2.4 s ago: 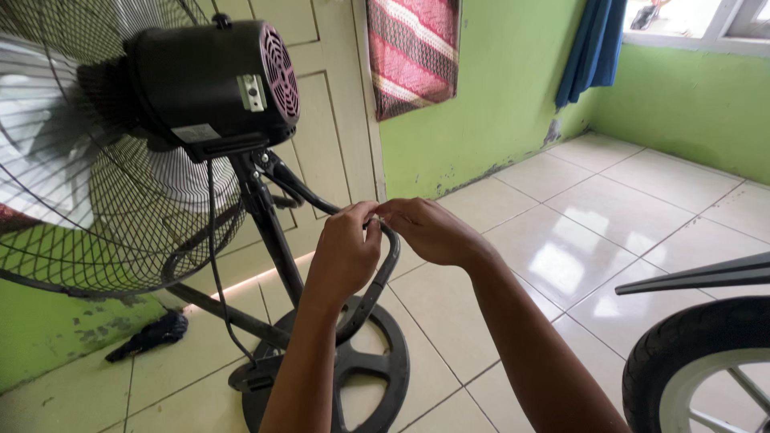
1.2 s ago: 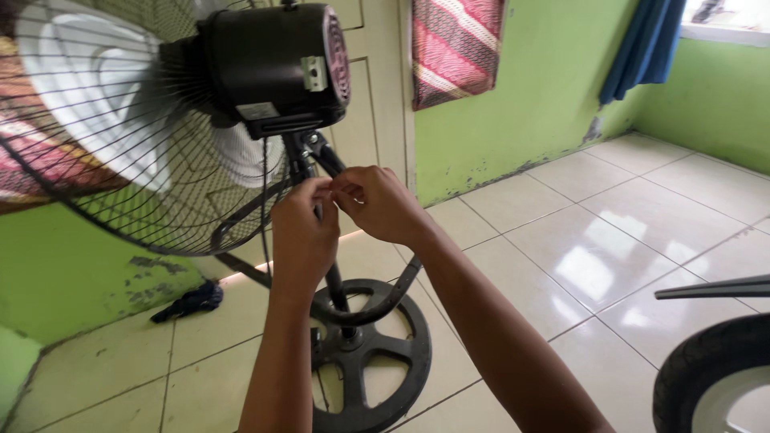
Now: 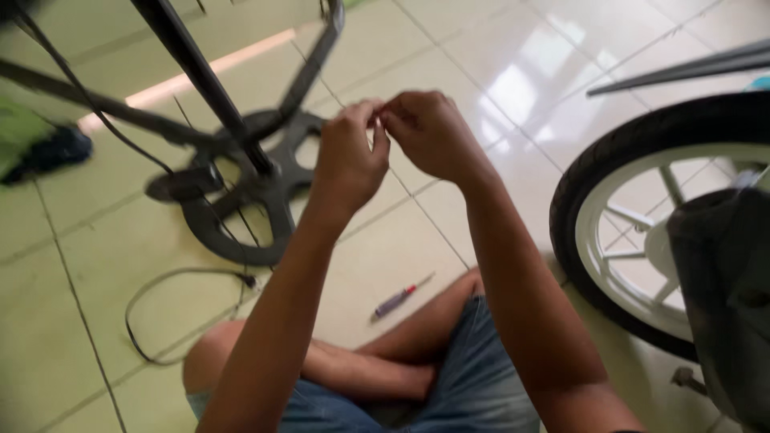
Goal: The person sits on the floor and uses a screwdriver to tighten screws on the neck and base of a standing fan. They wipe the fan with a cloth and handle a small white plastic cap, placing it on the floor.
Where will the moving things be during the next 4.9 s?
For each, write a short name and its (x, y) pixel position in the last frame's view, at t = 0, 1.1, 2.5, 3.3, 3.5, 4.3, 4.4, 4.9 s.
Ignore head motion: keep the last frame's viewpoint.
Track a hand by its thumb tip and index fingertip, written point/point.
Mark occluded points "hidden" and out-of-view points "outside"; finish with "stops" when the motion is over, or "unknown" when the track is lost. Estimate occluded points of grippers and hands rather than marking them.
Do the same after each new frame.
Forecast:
black standing fan: (223, 108) (223, 108) outside outside outside outside outside outside
red-collared screwdriver: (399, 298) (404, 267) hidden outside outside outside outside outside
left hand: (380, 124)/(383, 106) (390, 280)/(391, 260) outside outside outside outside outside outside
right hand: (389, 119)/(388, 119) (407, 267)/(412, 256) outside outside outside outside outside outside

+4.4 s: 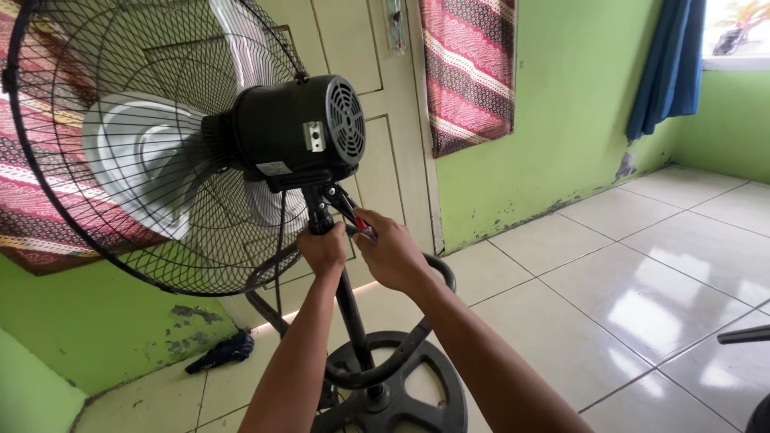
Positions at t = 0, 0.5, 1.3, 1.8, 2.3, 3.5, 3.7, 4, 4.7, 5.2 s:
red-collared screwdriver: (360, 224) (359, 221) (354, 219) (358, 209) (361, 208) (387, 228) (419, 241) (488, 212) (465, 253) (413, 255)
left hand: (338, 225)/(337, 238) (345, 227)/(338, 238) (340, 209)/(338, 239) (342, 207)/(337, 242) (344, 208)/(337, 245) (349, 235)/(341, 242) (405, 254)/(407, 240) (451, 273)/(441, 243) (438, 259)/(446, 255) (412, 255)/(409, 249)
right hand: (358, 237)/(359, 210) (358, 228)/(355, 211) (359, 229)/(356, 225) (369, 214)/(368, 202) (363, 211)/(373, 216) (387, 233)/(386, 241) (418, 233)/(407, 239) (503, 194)/(483, 196) (481, 263)/(470, 245) (420, 253)/(428, 256)

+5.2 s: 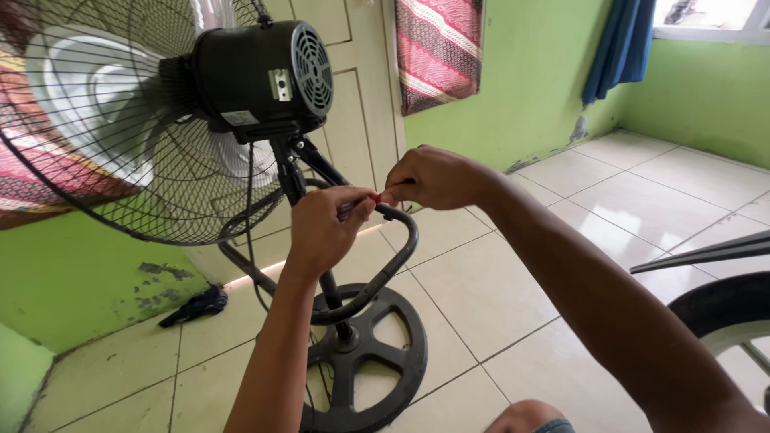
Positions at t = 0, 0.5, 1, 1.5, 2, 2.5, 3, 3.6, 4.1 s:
red-collared screwdriver: (375, 198) (362, 168) (340, 168) (326, 165) (327, 166) (321, 156) stops
left hand: (375, 198)/(373, 194) (358, 172)/(367, 161) (319, 157)/(320, 146) (310, 153)/(313, 144) (313, 151)/(321, 150) (326, 203)/(288, 217) (314, 195)/(307, 201) (314, 204)/(310, 210) (314, 203)/(311, 210)
right hand: (382, 196)/(390, 199) (368, 153)/(386, 116) (352, 180)/(362, 178) (339, 166)/(354, 189) (335, 162)/(349, 187) (329, 155)/(350, 172) (329, 156)/(349, 170) (337, 174)/(345, 172) (336, 179)/(341, 165)

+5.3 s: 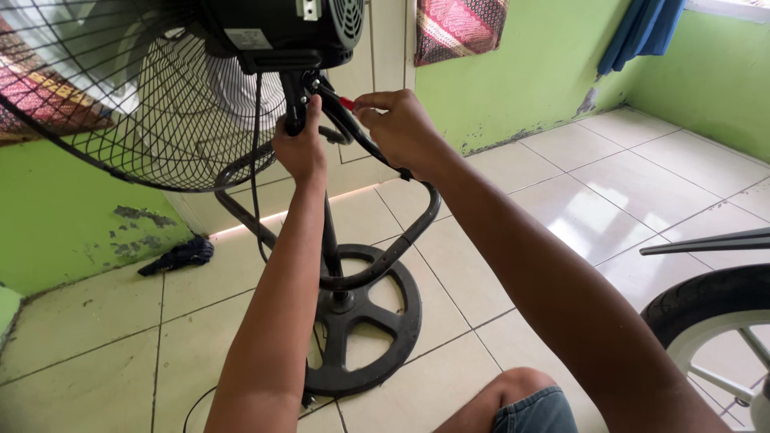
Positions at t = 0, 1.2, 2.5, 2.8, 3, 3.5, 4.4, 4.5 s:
left hand: (315, 99)/(313, 121) (317, 90)/(310, 91) stops
right hand: (361, 113)/(353, 110) (352, 121)/(351, 125) (354, 108)/(355, 120) (355, 114)/(360, 110) (349, 102)/(356, 113) (350, 100)/(356, 98) (359, 98)/(347, 104) (359, 98)/(346, 105)

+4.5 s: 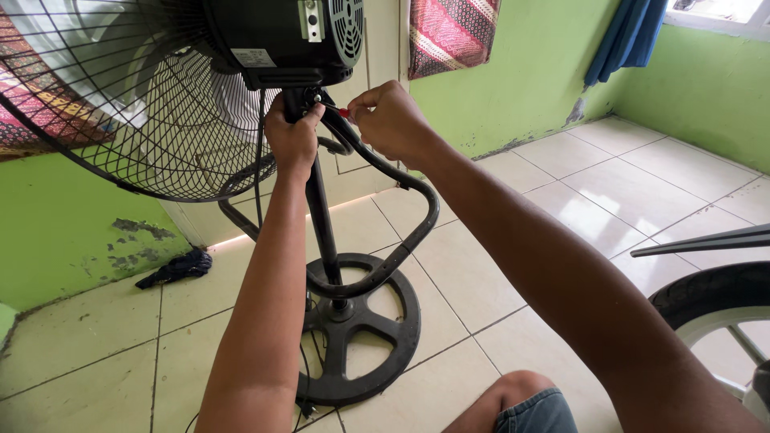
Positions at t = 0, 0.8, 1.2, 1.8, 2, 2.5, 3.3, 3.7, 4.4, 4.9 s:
right hand: (357, 111)/(345, 118) (353, 113)/(351, 122) (352, 119)/(362, 125) (355, 121)/(366, 129) (361, 137)/(358, 129) (351, 127)/(355, 122) (347, 122)/(359, 124) (353, 137)/(359, 130) (348, 134)/(354, 134) (356, 135)/(343, 116)

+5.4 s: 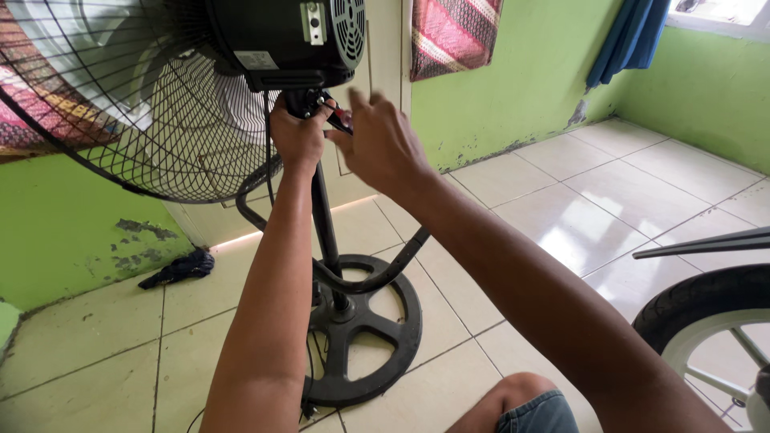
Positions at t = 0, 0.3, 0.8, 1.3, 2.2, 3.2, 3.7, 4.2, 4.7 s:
red-collared screwdriver: (342, 115) (338, 109) (339, 116) (337, 115) (338, 115) (506, 177) (437, 136) (374, 116) (373, 114)
left hand: (331, 102)/(318, 95) (333, 100)/(318, 97) (332, 103)/(318, 103) (333, 105)/(320, 102) (333, 105)/(325, 102) (332, 97)/(319, 99) (334, 104)/(323, 107) (333, 105)/(321, 104) (334, 113)/(324, 111)
right hand: (342, 126)/(352, 115) (349, 137)/(345, 109) (357, 141)/(366, 132) (355, 139)/(358, 136) (358, 148)/(364, 139) (502, 199)/(501, 193) (433, 150)/(437, 165) (354, 120)/(350, 120) (350, 106)/(345, 101)

